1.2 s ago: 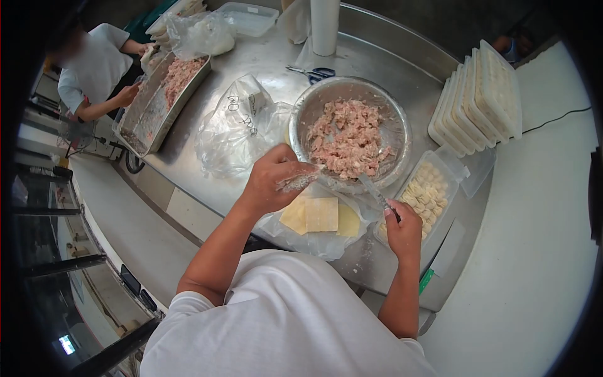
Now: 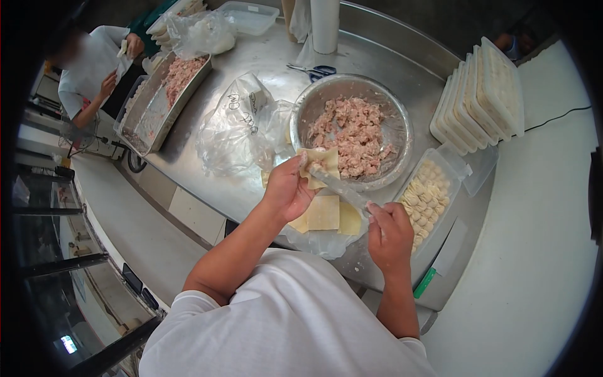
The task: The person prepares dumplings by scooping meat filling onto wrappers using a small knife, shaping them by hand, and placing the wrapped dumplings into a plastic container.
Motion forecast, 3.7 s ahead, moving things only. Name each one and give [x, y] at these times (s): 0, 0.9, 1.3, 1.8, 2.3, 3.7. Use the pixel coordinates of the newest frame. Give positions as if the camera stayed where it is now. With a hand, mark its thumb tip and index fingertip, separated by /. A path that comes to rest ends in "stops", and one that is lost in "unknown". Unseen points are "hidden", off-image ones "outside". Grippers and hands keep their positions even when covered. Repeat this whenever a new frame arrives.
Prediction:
small metal knife: [345, 191] [397, 221] [445, 229] [462, 242] [456, 214] [352, 170]
yellow dumpling wrapper: [320, 166] [347, 188] [412, 231] [437, 188] hidden hidden
yellow dumpling wrapper: [323, 213] [323, 213] [323, 213] [323, 213] [323, 213] [303, 193]
left hand: [303, 153]/[320, 151] [360, 193]/[358, 186] [413, 232]/[427, 220] [433, 192]/[442, 185] [411, 193]/[428, 186] [284, 181]/[292, 178]
right hand: [375, 219]/[371, 204] [411, 242]/[413, 234] [416, 234]/[413, 228] [437, 241]/[437, 237] [440, 233]/[442, 227] [372, 183]/[367, 177]

